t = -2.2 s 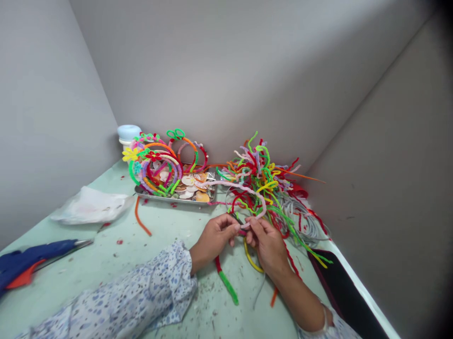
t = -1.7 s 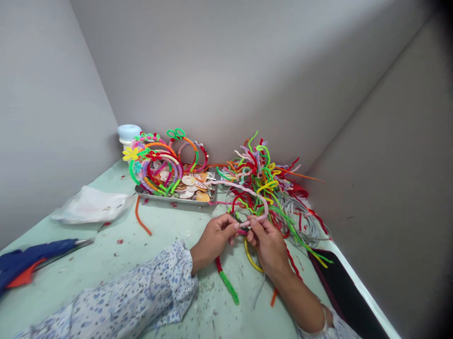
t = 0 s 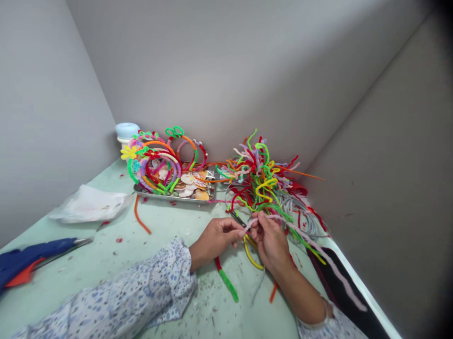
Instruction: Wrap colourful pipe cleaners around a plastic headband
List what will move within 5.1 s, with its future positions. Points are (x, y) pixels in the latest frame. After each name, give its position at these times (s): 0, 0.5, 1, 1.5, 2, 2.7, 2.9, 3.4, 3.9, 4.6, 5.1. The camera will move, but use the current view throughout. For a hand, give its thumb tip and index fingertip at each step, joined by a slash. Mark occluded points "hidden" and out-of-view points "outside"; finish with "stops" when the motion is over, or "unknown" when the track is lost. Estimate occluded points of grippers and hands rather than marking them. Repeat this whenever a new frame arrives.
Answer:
pale pink pipe cleaner: (304, 236) (305, 229) (282, 227) (299, 227) (287, 220) (281, 218) (283, 218) (281, 217) (267, 218) (256, 219) (244, 226)
left hand: (247, 234)/(246, 237) (244, 228)/(242, 237) (233, 216)/(232, 226) (232, 215)/(231, 227) (226, 210)/(225, 219) (222, 207)/(219, 219) (223, 205)/(223, 217) (230, 211)/(234, 215) (245, 232)/(243, 234) (243, 229)/(239, 236) (244, 228)/(240, 234)
right hand: (261, 212)/(253, 215) (265, 211)/(257, 215) (266, 211)/(259, 208) (272, 208)/(263, 211) (269, 210)/(261, 209) (274, 209)/(264, 212) (272, 210)/(261, 214) (267, 212)/(257, 215) (253, 217)/(244, 222) (267, 210)/(262, 214) (248, 220)/(243, 227)

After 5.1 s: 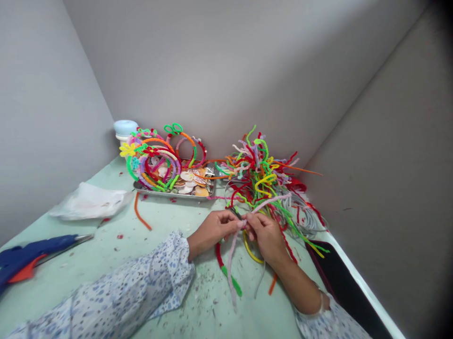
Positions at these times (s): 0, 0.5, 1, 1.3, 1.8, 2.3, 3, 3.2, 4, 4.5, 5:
pale pink pipe cleaner: (244, 221) (239, 226) (229, 250) (222, 258) (215, 265) (212, 265) (208, 264) (206, 264) (210, 254) (208, 254) (207, 257)
left hand: (244, 223)/(240, 229) (245, 229)/(238, 233) (246, 232)/(243, 234) (245, 230)/(240, 235) (245, 230)/(240, 233) (245, 228)/(239, 233) (243, 225)/(237, 232) (242, 226)/(236, 232) (242, 230)/(237, 234) (240, 228)/(235, 232) (240, 226)/(235, 233)
right hand: (248, 215)/(243, 222) (262, 208)/(253, 210) (257, 210)/(249, 215) (257, 211)/(249, 211) (265, 207)/(256, 211) (267, 206)/(261, 209) (269, 206)/(264, 208) (267, 207)/(264, 210) (268, 207)/(265, 213) (266, 208)/(264, 211) (268, 207)/(263, 209)

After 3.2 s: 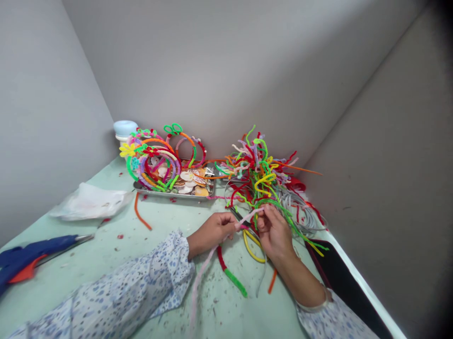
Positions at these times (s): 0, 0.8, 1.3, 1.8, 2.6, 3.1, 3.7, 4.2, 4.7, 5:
pale pink pipe cleaner: (206, 264) (209, 254) (208, 254) (206, 257) (207, 256) (200, 264) (205, 259) (205, 256) (231, 250) (238, 235)
left hand: (241, 225)/(236, 231) (241, 229)/(237, 234) (240, 227)/(234, 232) (240, 226)/(235, 232) (244, 227)/(241, 231) (244, 229)/(239, 234) (244, 229)/(239, 234) (244, 224)/(239, 231) (246, 234)/(244, 236) (246, 237)/(241, 241)
right hand: (266, 206)/(264, 209) (267, 206)/(264, 212) (265, 207)/(263, 211) (267, 207)/(262, 208) (266, 206)/(261, 208) (260, 210)/(258, 213) (261, 211)/(264, 215) (254, 212)/(251, 214) (271, 201)/(269, 204) (274, 199)/(272, 203)

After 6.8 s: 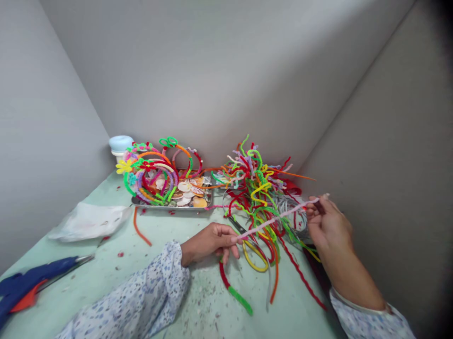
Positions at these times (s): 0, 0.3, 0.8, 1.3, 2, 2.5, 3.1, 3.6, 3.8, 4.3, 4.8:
pale pink pipe cleaner: (278, 218) (281, 216) (267, 202) (269, 204) (287, 198) (290, 198) (277, 206) (273, 206) stops
left hand: (239, 239)/(240, 245) (237, 236)/(240, 242) (240, 234)/(238, 241) (238, 233)/(237, 240) (241, 236)/(237, 234) (238, 242)/(241, 240) (237, 235)/(237, 236) (239, 236)/(238, 237) (240, 236)/(238, 240) stops
right hand: (321, 196)/(320, 198) (323, 195)/(321, 198) (240, 231)/(238, 233) (247, 225)/(243, 227) (255, 217)/(254, 220) (256, 217)/(254, 218) (247, 228)/(245, 230) (243, 229)/(243, 234) (243, 229)/(243, 235) (241, 228)/(240, 234) (240, 226)/(238, 232)

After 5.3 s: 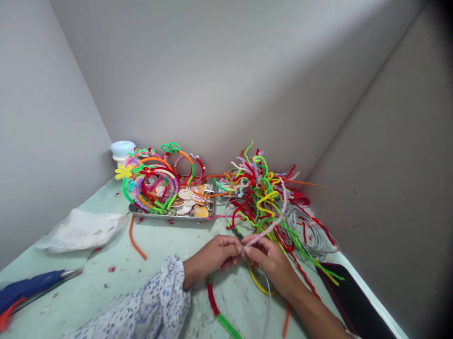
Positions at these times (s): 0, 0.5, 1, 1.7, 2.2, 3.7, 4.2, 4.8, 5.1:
pale pink pipe cleaner: (282, 216) (285, 216) (284, 219) (284, 218) (283, 218) (281, 224) stops
left hand: (244, 250)/(243, 258) (242, 257)/(247, 249) (244, 257)/(250, 252) (245, 257)/(247, 255) (248, 260)/(247, 257) (242, 251)/(244, 252) (240, 252)/(243, 253) (241, 251)/(245, 250) (242, 249)/(247, 252)
right hand: (246, 247)/(243, 243) (250, 238)/(246, 245) (251, 240)/(249, 246) (250, 241)/(249, 248) (249, 242)/(248, 249) (244, 252)/(242, 242) (246, 249)/(243, 242) (245, 248)/(243, 243) (247, 244)/(243, 241)

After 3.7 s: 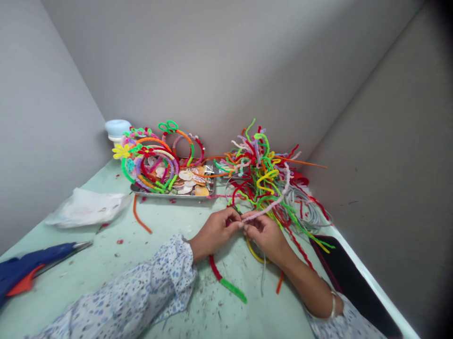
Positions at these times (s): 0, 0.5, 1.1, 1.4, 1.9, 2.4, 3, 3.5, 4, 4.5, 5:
right hand: (243, 226)/(241, 218) (245, 224)/(242, 218) (245, 222)/(242, 218) (247, 219)/(243, 217) (246, 218)/(242, 216) (249, 215)/(246, 212) stops

